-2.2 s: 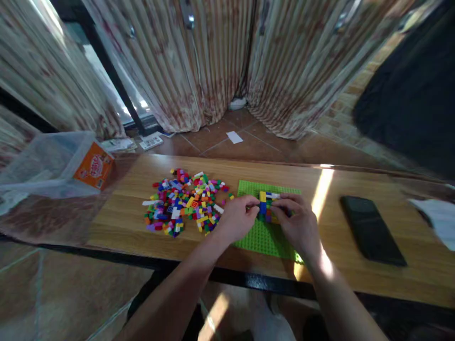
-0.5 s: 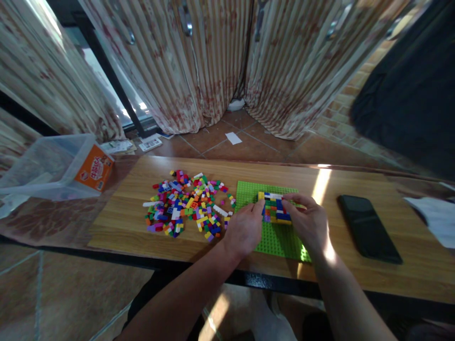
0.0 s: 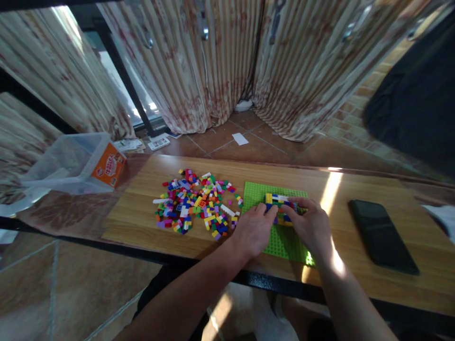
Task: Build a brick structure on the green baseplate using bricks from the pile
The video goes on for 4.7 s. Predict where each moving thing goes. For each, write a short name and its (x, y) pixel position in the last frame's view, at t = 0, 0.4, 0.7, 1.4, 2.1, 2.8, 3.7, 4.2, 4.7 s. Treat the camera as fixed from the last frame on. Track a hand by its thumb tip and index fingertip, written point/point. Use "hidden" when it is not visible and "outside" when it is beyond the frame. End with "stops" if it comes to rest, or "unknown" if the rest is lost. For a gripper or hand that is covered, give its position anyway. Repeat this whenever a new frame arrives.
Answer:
long white brick: (227, 210) (227, 210) (227, 210) (228, 206) (295, 192) (272, 215) (277, 217) stops
left hand: (269, 223)/(276, 208) (237, 187)/(239, 176) (219, 179)/(221, 170) (221, 183)/(224, 177) (246, 197)/(251, 191) (264, 214)/(269, 214) stops
right hand: (285, 204)/(288, 201) (260, 212)/(255, 210) (238, 213)/(234, 211) (232, 209)/(229, 209) (300, 199)/(295, 195) (281, 213)/(276, 216) (291, 211)/(288, 212) (285, 213)/(290, 217) (284, 212)/(289, 217)

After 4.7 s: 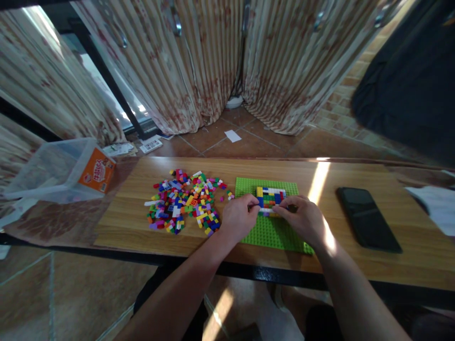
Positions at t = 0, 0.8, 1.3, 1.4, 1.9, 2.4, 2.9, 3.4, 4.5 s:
small orange brick: hidden hidden (192, 204) (192, 204) (191, 201) (220, 198) (256, 197) (269, 204) (266, 206)
left hand: (257, 207)/(260, 207) (196, 168)/(199, 167) (177, 166)/(179, 165) (176, 170)/(179, 167) (191, 208)/(198, 201) (222, 203)/(224, 202) (250, 200)/(252, 207) (252, 203)/(254, 206) (251, 205)/(253, 207)
right hand: (273, 205)/(279, 209) (237, 215)/(234, 217) (208, 239)/(204, 235) (209, 235)/(204, 237) (219, 216)/(216, 216) (228, 208)/(227, 197) (259, 202)/(255, 196) (270, 204)/(266, 203) (268, 206)/(261, 205)

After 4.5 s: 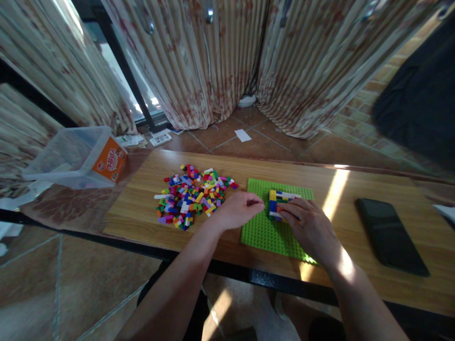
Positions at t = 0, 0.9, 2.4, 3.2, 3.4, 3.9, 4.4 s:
small orange brick: (280, 210) hidden (289, 206) (280, 211) (280, 211) (279, 211) (285, 213)
left hand: (265, 207)/(265, 210) (262, 207)/(264, 210) (272, 203)/(276, 215) (272, 209)/(271, 216) (271, 210)/(272, 218) (273, 210)/(280, 211) (275, 219)/(280, 219)
right hand: (282, 211)/(274, 209) (280, 208)/(275, 206) (291, 210)/(289, 205) (282, 210)/(279, 209) (281, 211)/(278, 210) (282, 215)/(278, 208) (293, 213)/(288, 203)

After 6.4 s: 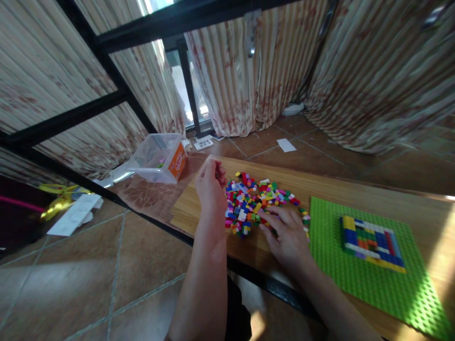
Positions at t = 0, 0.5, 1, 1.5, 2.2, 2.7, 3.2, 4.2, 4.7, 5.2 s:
small lime green brick: (257, 218) (257, 219) (291, 209) (315, 213) (332, 213) (337, 212) (389, 234) (373, 240) (369, 240) (375, 240)
left hand: (215, 156)/(222, 165) (227, 162)/(231, 167) (295, 207)/(292, 214) (293, 209)/(292, 210) (255, 215)/(258, 217) (259, 222)/(260, 224) (294, 222)/(295, 228) (331, 239)/(330, 242) stops
right hand: (264, 224)/(257, 214) (258, 220)/(256, 218) (290, 214)/(286, 206) (314, 219)/(309, 208) (330, 215)/(326, 205) (329, 212)/(325, 207) (391, 239)/(380, 229) (385, 244)/(367, 242) (383, 243)/(368, 242) (380, 240)/(377, 241)

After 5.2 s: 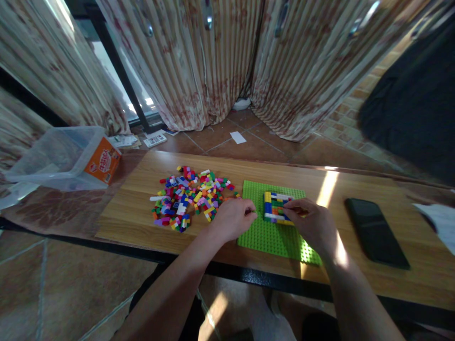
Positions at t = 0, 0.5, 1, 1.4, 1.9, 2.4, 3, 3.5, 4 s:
small lime green brick: (282, 208) (281, 210) (270, 210) (268, 205) hidden hidden (267, 209) hidden hidden
left hand: (254, 214)/(255, 217) (258, 212)/(260, 215) (266, 211)/(271, 213) (267, 208)/(270, 206) (264, 212)/(268, 209) (264, 213)/(269, 210) (264, 211)/(270, 211) (276, 212)/(280, 214) (278, 212)/(278, 214)
right hand: (284, 208)/(284, 209) (283, 208)/(283, 210) (271, 214)/(265, 208) (291, 208)/(287, 204) (285, 212)/(279, 213) (284, 212)/(280, 215) (285, 212)/(280, 215) (286, 214)/(280, 215) (293, 208)/(290, 205)

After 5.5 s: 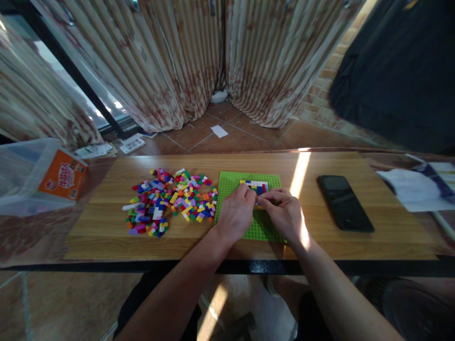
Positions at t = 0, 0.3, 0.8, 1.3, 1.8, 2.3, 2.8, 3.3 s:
left hand: (252, 200)/(253, 203) (251, 198)/(254, 202) (251, 209)/(254, 201) (252, 210)/(254, 203) (238, 206)/(241, 186) (243, 207)/(245, 187) (209, 186)/(213, 174) (127, 201)/(135, 200)
right hand: (259, 197)/(258, 199) (259, 198)/(259, 200) (260, 197)/(260, 197) (260, 197)/(258, 198) (272, 190)/(268, 180) (268, 193)/(264, 182) (260, 189)/(259, 184) (254, 193)/(253, 189)

